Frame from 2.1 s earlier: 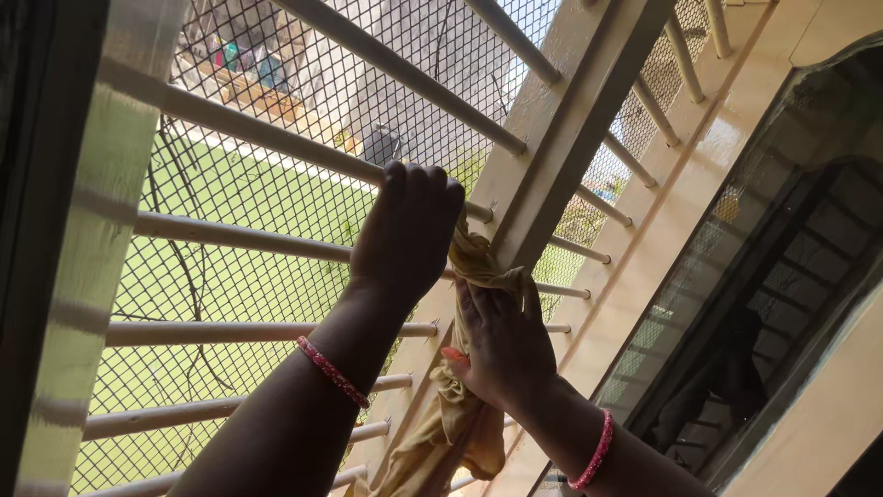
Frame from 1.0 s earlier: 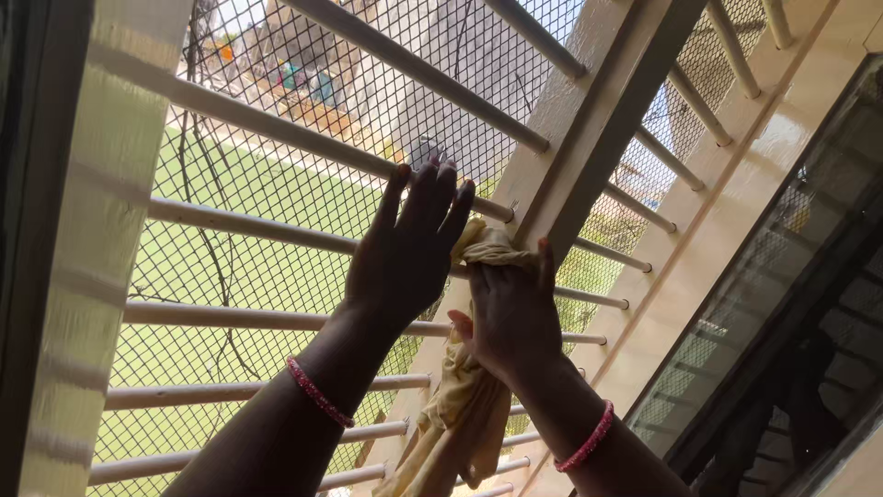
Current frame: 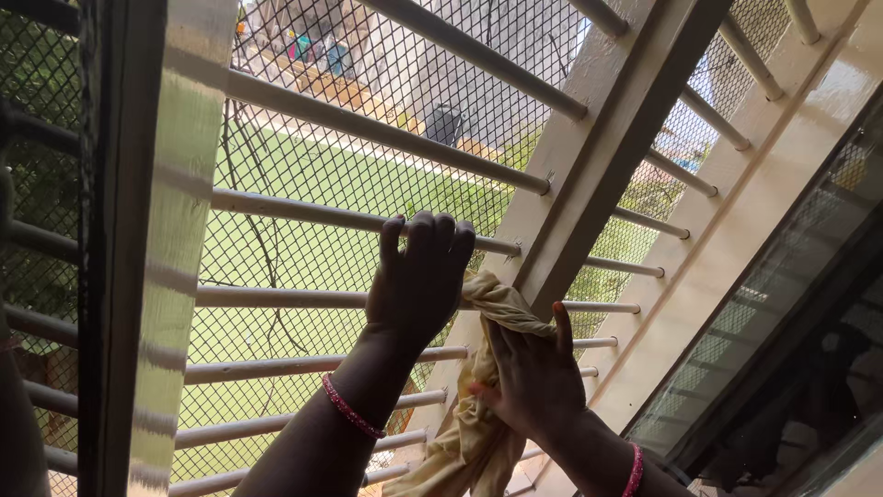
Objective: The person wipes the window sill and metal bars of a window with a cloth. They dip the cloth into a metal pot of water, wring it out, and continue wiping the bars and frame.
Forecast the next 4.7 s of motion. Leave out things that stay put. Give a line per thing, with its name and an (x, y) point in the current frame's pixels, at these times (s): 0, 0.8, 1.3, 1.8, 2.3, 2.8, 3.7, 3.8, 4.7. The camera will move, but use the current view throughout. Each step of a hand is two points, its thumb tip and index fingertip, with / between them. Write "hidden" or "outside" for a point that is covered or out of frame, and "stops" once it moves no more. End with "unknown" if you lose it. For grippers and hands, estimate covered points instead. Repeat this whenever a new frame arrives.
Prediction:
yellow cloth: (476, 393) (475, 426) (442, 428) (449, 416) (424, 397) (449, 403) (422, 458) (409, 452) (411, 402)
left hand: (454, 250)/(456, 222) (486, 476)/(463, 437) (483, 411)/(473, 371) (471, 321)/(466, 305) (484, 382)/(480, 345) (492, 412)/(497, 370) (498, 467)/(472, 428) (507, 452)/(468, 413) (522, 397)/(471, 368)
right hand: (466, 382)/(485, 297) (474, 422)/(463, 382) (568, 309)/(564, 286) (560, 290)/(560, 251) (564, 291)/(562, 254) (567, 303)/(555, 258) (542, 297)/(532, 263) (540, 297)/(530, 262) (528, 297)/(524, 265)

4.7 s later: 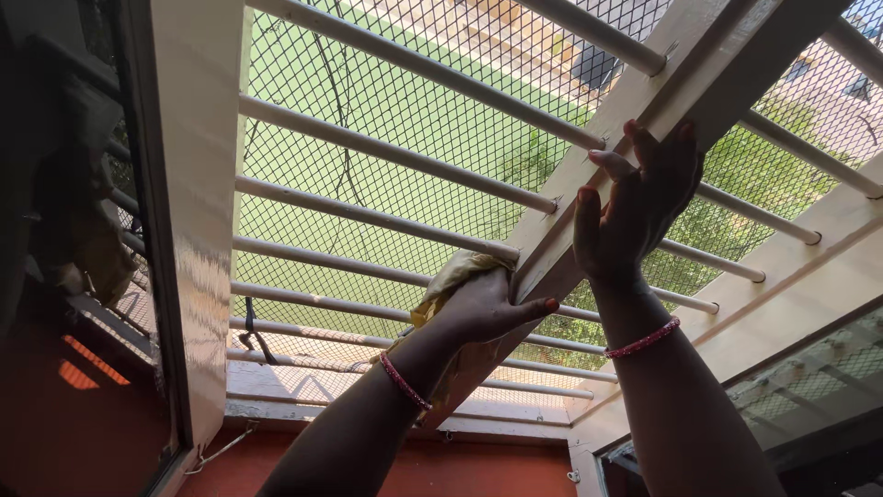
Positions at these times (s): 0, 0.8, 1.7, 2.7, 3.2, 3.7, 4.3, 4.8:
yellow cloth: (448, 283) (423, 341) (416, 339) (406, 363) (404, 352) (394, 405) (396, 412) (393, 399)
left hand: (558, 309)/(520, 274) (487, 365)/(477, 332) (518, 349)/(487, 311) (454, 393)/(451, 357) (453, 358)/(455, 336) (457, 423)/(436, 387) (449, 436)/(437, 398) (439, 416)/(431, 385)
right hand: (586, 189)/(598, 158) (581, 195)/(595, 163) (577, 192)/(589, 165) (573, 187)/(585, 163) (571, 194)/(584, 164) (570, 199)/(584, 167) (571, 198)/(583, 171) (541, 228)/(539, 216)

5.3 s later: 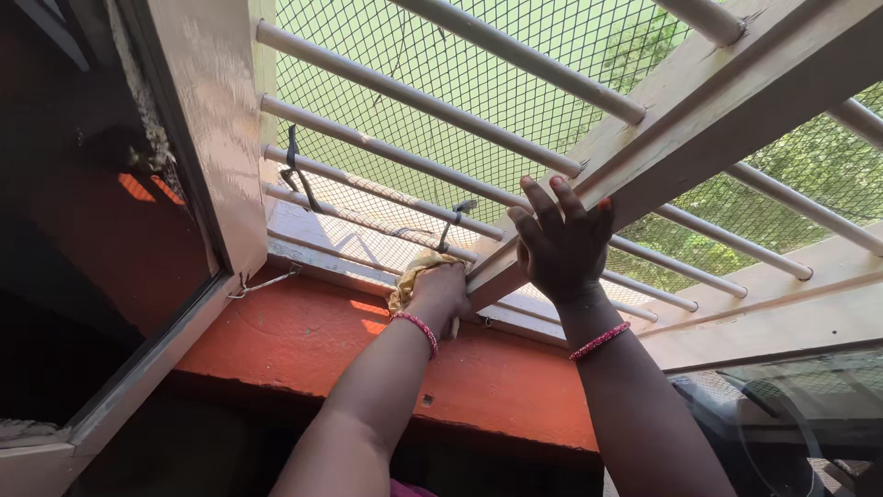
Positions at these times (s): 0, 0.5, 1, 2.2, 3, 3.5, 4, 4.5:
yellow cloth: (417, 273) (441, 299) (421, 289) (422, 309) (400, 303) (501, 261) (653, 110) outside
left hand: (464, 310)/(457, 281) (496, 330)/(493, 295) (460, 324)/(452, 294) (446, 338)/(448, 314) (432, 269)/(429, 290) (674, 78)/(633, 115) outside unknown
right hand: (523, 221)/(517, 217) (519, 219)/(515, 217) (516, 219)/(514, 216) (522, 214)/(517, 216) (514, 279)/(508, 245) (627, 280)/(602, 225) (625, 144)/(736, 116) unknown

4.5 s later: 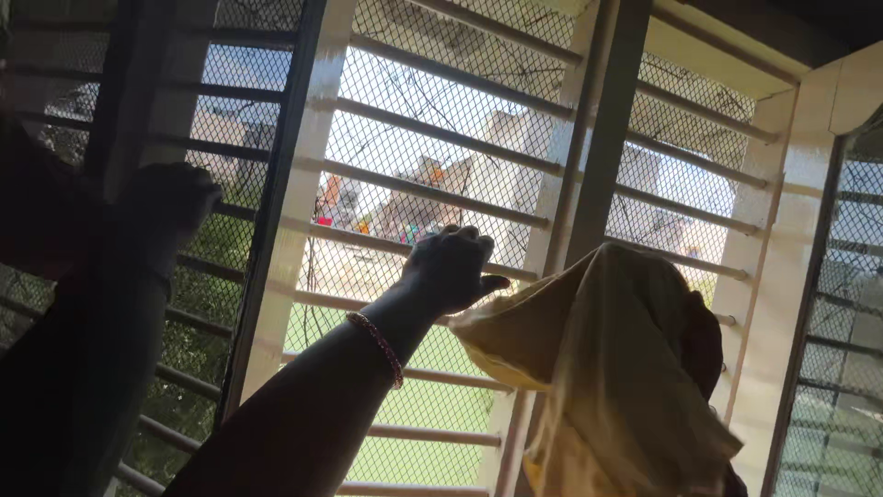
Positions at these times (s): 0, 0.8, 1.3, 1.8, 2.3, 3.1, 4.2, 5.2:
yellow cloth: (614, 373) outside (408, 64) (454, 61) (421, 79) (462, 80) (429, 52) (442, 40)
left hand: (506, 278)/(478, 252) (428, 115)/(406, 109) (428, 112)/(414, 114) (432, 118)/(410, 124) (430, 117)/(414, 89) (429, 120)/(409, 121) (434, 126)/(414, 114) (416, 128)/(391, 122)
right hand: (656, 304)/(642, 283) outside (377, 19)/outside outside outside/(439, 5) (427, 24)/outside (370, 3)/outside outside

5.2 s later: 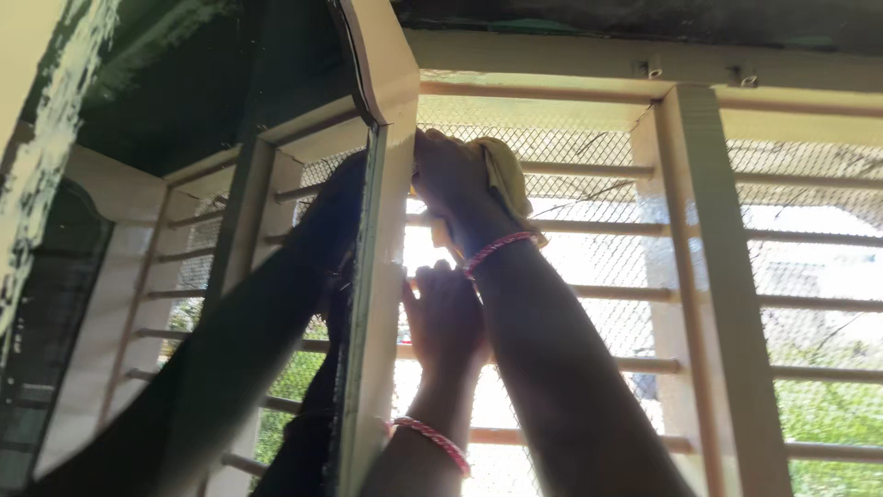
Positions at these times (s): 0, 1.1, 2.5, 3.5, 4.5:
yellow cloth: (494, 186) (496, 208) (568, 223) (651, 230) (607, 311)
right hand: (413, 167)/(412, 147) (441, 161)/(443, 141) (549, 195)/(545, 168) (632, 184)/(624, 143) (555, 256)/(541, 208)

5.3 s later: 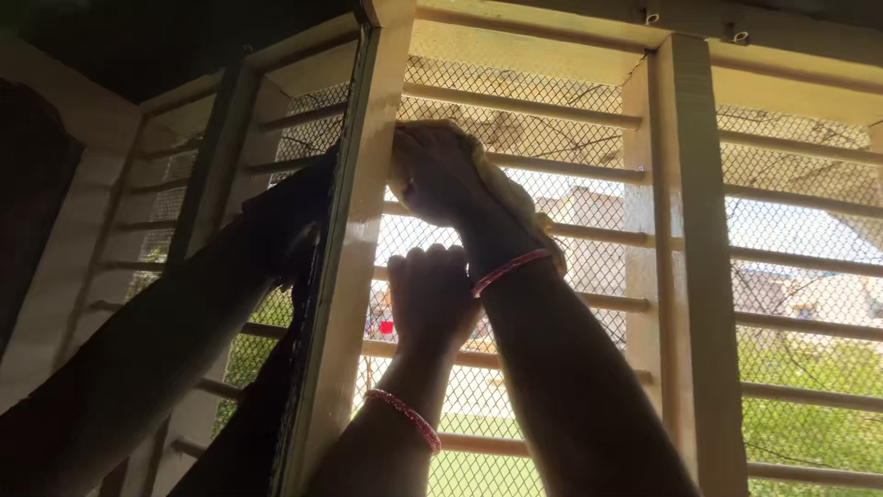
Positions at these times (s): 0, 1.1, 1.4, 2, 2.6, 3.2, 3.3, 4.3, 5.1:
yellow cloth: (490, 186) (460, 190) (458, 188) (464, 217) (463, 197) (471, 209) (471, 195) (474, 191) (579, 227)
left hand: (477, 263)/(456, 273) (475, 268)/(467, 281) (477, 270)/(465, 281) (477, 261)/(468, 275) (475, 268)/(463, 274) (467, 265)/(459, 271) (468, 270)/(460, 274) (472, 268)/(460, 273) (478, 258)/(467, 258)
right hand: (397, 172)/(374, 133) (419, 173)/(388, 131) (395, 154)/(387, 142) (425, 167)/(407, 146) (386, 151)/(390, 130) (436, 163)/(446, 137) (418, 147)/(428, 134) (380, 141)/(389, 127) (575, 173)/(570, 149)

